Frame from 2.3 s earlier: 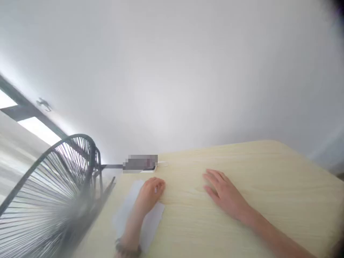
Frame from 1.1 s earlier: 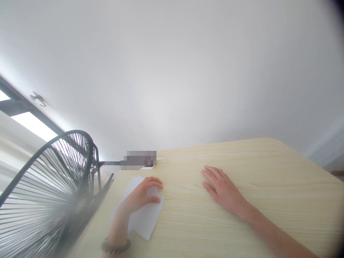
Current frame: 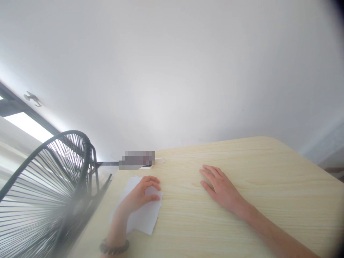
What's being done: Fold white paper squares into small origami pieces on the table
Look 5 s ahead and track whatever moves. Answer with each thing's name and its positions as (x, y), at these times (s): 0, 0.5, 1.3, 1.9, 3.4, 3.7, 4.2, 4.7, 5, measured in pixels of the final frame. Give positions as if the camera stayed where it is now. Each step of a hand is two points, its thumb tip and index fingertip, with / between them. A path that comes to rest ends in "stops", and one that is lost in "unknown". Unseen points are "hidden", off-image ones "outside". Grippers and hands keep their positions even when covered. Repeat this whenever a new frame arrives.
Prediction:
small white paper sheet: (143, 206) (143, 201) (151, 196) (184, 182) (191, 182) stops
left hand: (160, 200)/(161, 193) (160, 199)/(158, 197) (160, 182)/(162, 182) (181, 163)/(175, 156) unknown
right hand: (204, 182)/(200, 172) (204, 181)/(200, 171) (204, 182)/(199, 172) (196, 173)/(195, 178) (204, 175)/(193, 174) (206, 169)/(196, 166) (200, 172)/(197, 172) stops

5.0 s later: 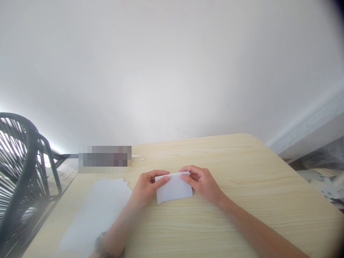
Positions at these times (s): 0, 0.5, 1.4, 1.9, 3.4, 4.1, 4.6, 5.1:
small white paper sheet: (174, 188) (174, 188) (175, 195) (175, 196) (176, 202) (183, 197) (179, 201) (176, 196)
left hand: (170, 177)/(170, 175) (170, 177)/(171, 178) (172, 182)/(173, 185) (172, 180)/(173, 184) (174, 185)/(176, 194) (171, 185)/(174, 192) (174, 183)/(177, 190) (172, 182)/(175, 190)
right hand: (184, 176)/(180, 174) (183, 177)/(180, 176) (186, 182)/(187, 187) (182, 185)/(181, 187) (193, 188)/(193, 195) (189, 179)/(190, 185) (185, 181)/(185, 188) (189, 175)/(187, 181)

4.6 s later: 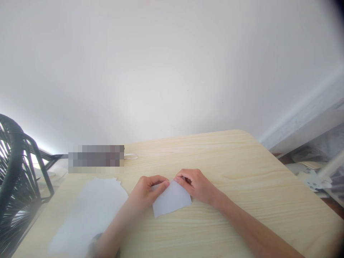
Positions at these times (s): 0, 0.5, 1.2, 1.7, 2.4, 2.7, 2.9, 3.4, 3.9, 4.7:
small white paper sheet: (171, 198) (168, 193) (170, 185) (170, 186) (170, 187) (170, 187) (171, 189) (171, 192) (170, 195) (169, 201)
left hand: (166, 181)/(170, 187) (165, 180)/(168, 187) (164, 179)/(166, 173) (164, 182)/(168, 172) (164, 182)/(171, 173) (165, 181)/(170, 173) (167, 179)/(169, 176) (167, 179)/(165, 180) (170, 179)/(171, 187) (170, 182)/(171, 189)
right hand: (178, 179)/(178, 185) (182, 172)/(180, 178) (178, 175)/(175, 174) (182, 179)/(172, 174) (183, 182)/(171, 177) (185, 183)/(174, 179) (185, 183)/(177, 182) (177, 179)/(175, 177) (180, 181)/(178, 185) (180, 186)/(181, 192)

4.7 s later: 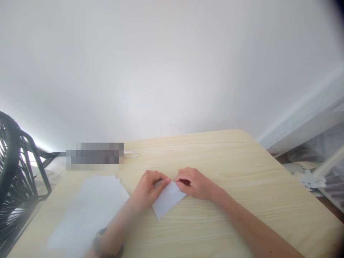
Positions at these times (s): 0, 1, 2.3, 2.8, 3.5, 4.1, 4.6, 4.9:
small white paper sheet: (168, 199) (169, 199) (170, 189) (173, 182) (172, 169) (172, 165) stops
left hand: (170, 180)/(170, 186) (169, 180)/(166, 192) (163, 176)/(168, 176) (161, 179)/(169, 175) (165, 181)/(169, 171) (166, 182)/(171, 172) (165, 184)/(171, 176) (165, 186)/(173, 175)
right hand: (180, 184)/(180, 190) (180, 187)/(192, 193) (181, 173)/(184, 180) (183, 171)/(179, 166) (178, 181)/(175, 178) (180, 173)/(178, 175) (179, 169)/(181, 171) (179, 168)/(181, 170)

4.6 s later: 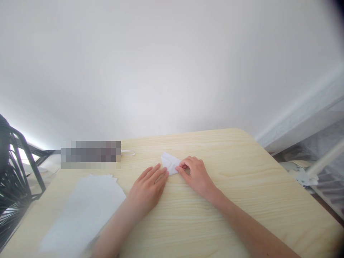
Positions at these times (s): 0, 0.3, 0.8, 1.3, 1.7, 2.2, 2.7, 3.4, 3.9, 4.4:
small white paper sheet: (171, 164) (170, 164) (169, 164) (172, 165) (172, 166) (172, 165) (172, 165) (172, 166) (170, 167) (170, 174)
left hand: (164, 183)/(170, 175) (163, 185)/(172, 174) (162, 185)/(173, 175) (163, 186)/(173, 176) (161, 188)/(171, 179) (162, 188)/(171, 179) (162, 189)/(170, 180) (160, 189)/(171, 181) (165, 181)/(170, 178) (164, 178)/(166, 164)
right hand: (178, 168)/(180, 170) (178, 167)/(180, 169) (179, 167)/(179, 166) (185, 169)/(180, 162) (185, 169)/(181, 163) (188, 168)/(182, 160) (178, 173)/(180, 163) (190, 165)/(183, 159) (179, 171)/(177, 160) (178, 174)/(174, 165)

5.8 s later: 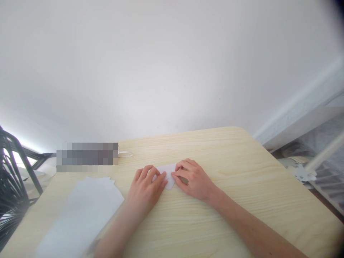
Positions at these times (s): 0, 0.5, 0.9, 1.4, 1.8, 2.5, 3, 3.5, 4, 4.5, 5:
small white paper sheet: (168, 176) (168, 176) (168, 175) (166, 177) (166, 177) (171, 179) (168, 180) (166, 185) (167, 182) (170, 182) (169, 176)
left hand: (164, 181)/(167, 175) (163, 181)/(166, 176) (160, 177)/(159, 171) (163, 175)/(159, 172) (167, 178)/(158, 170) (163, 184)/(165, 167) (168, 179)/(163, 170) (166, 181)/(163, 170) (166, 179)/(164, 174) (161, 186)/(166, 170) (158, 179)/(161, 175)
right hand: (176, 176)/(173, 179) (177, 174)/(175, 177) (177, 173)/(179, 171) (177, 173)/(177, 171) (172, 178)/(172, 166) (179, 172)/(178, 163) (175, 177)/(175, 167) (182, 179)/(173, 162) (179, 179)/(172, 174) (181, 176)/(179, 176) (180, 176)/(177, 174)

